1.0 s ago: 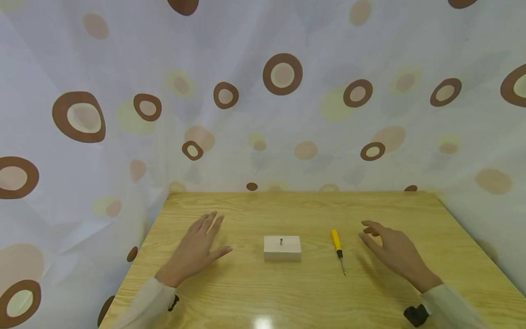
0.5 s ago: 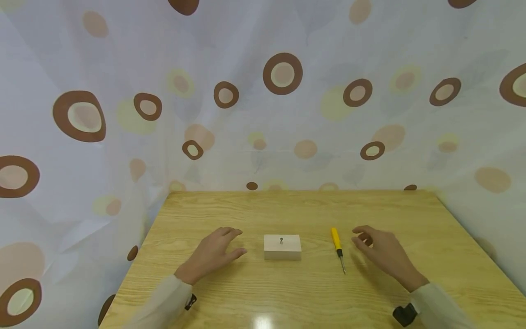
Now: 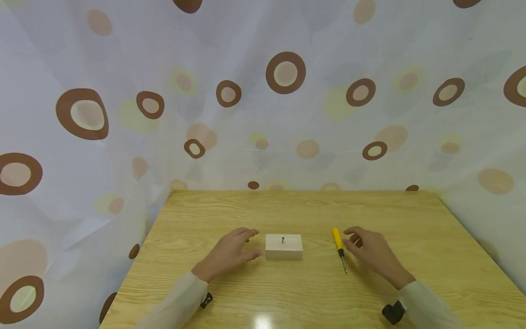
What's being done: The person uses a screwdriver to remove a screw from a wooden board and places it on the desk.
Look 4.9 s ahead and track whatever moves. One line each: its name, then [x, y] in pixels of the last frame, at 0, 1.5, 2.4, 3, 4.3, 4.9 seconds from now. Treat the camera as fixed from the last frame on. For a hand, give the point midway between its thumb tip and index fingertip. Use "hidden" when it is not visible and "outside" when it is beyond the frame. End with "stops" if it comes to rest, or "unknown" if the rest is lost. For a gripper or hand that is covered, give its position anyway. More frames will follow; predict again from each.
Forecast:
yellow-handled screwdriver: [340, 249] [339, 248] [341, 247] [338, 241] [317, 231] [307, 225]
left hand: [266, 239] [276, 240] stops
right hand: [346, 234] [335, 227] [334, 226] [334, 219] [318, 209] [310, 206]

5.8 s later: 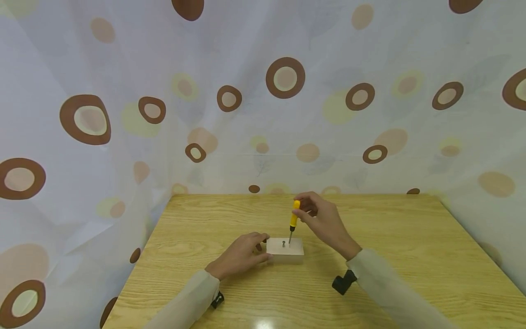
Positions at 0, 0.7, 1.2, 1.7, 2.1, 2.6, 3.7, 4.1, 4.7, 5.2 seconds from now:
right hand: [298, 204] [292, 204] [289, 206] [288, 209] stops

